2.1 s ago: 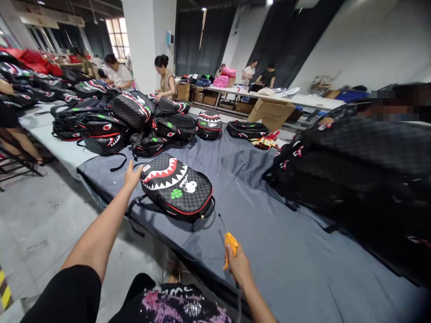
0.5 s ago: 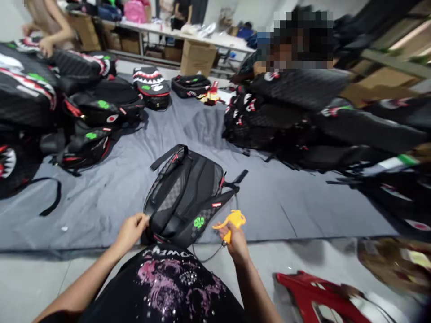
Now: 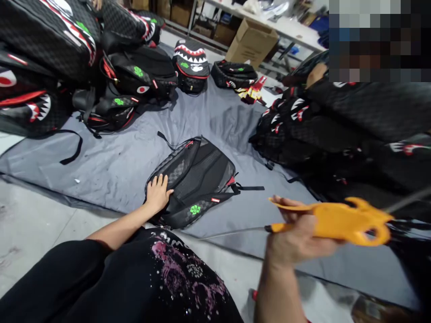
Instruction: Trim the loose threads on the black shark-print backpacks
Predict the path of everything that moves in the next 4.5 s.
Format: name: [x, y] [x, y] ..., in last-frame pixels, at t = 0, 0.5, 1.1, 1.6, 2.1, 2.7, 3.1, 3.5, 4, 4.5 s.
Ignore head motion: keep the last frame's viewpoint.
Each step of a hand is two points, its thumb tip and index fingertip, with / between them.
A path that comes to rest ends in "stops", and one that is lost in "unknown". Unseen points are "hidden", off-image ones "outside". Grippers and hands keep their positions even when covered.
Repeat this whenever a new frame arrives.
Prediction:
black shark-print backpack: [192, 182] [182, 183] [182, 179] [181, 182] [180, 185] [187, 182] stops
orange air blow gun: [333, 223] [214, 172] [197, 163] [196, 169] [228, 178] [251, 207] [254, 220] [246, 217] [203, 250] [179, 222]
left hand: [170, 190]/[166, 176] [147, 173]/[150, 181] [145, 174]/[151, 180] [151, 179]/[154, 174] [175, 197]/[173, 183] [188, 223]/[194, 208] unknown
right hand: [297, 210]/[312, 202] [216, 166]/[217, 171] [192, 172]/[195, 178] [192, 173]/[196, 178] [226, 177]/[228, 182] [247, 210]/[252, 218] [252, 221]/[256, 231] [241, 219]/[241, 223] [199, 256]/[201, 259] [175, 226]/[179, 226]

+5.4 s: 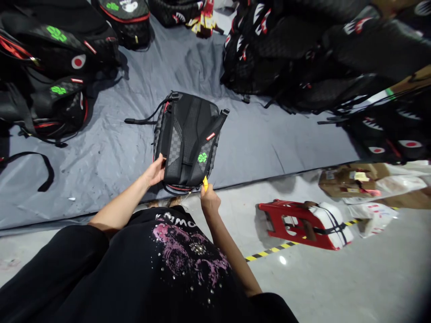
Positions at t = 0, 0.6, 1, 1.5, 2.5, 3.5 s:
black shark-print backpack: [189, 142] [186, 143] [188, 141] [187, 142] [184, 140] [163, 135]
orange air blow gun: [205, 184] [210, 192] [212, 191] [218, 206] [194, 207] [195, 202]
left hand: [163, 153]/[170, 160] [163, 155]/[167, 160] [159, 152]/[169, 159] [154, 152]/[167, 158] [182, 184]/[184, 167] [187, 194]/[186, 196]
right hand: [203, 186]/[207, 188] [208, 196]/[212, 197] [210, 197]/[213, 198] [215, 212]/[216, 214] [195, 213]/[198, 215] [194, 205]/[194, 204]

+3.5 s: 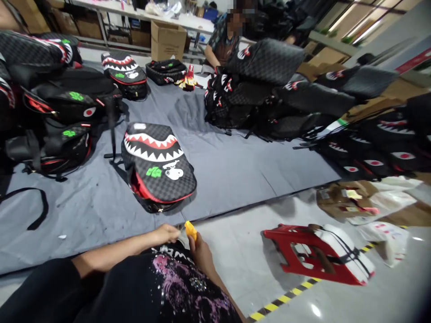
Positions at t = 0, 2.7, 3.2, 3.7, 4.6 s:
black shark-print backpack: [158, 167] [182, 167] [182, 172] [188, 169] [191, 169]
orange air blow gun: [191, 231] hidden [203, 212] [201, 194] [208, 192]
left hand: [181, 223]/[181, 225] [182, 166]/[185, 164] [175, 164]/[178, 160] [188, 164]/[188, 164] [191, 158]/[187, 160]
right hand: [190, 235]/[190, 234] [201, 168]/[203, 170] [206, 217]/[214, 220] [202, 187]/[198, 197] [198, 192]/[198, 201]

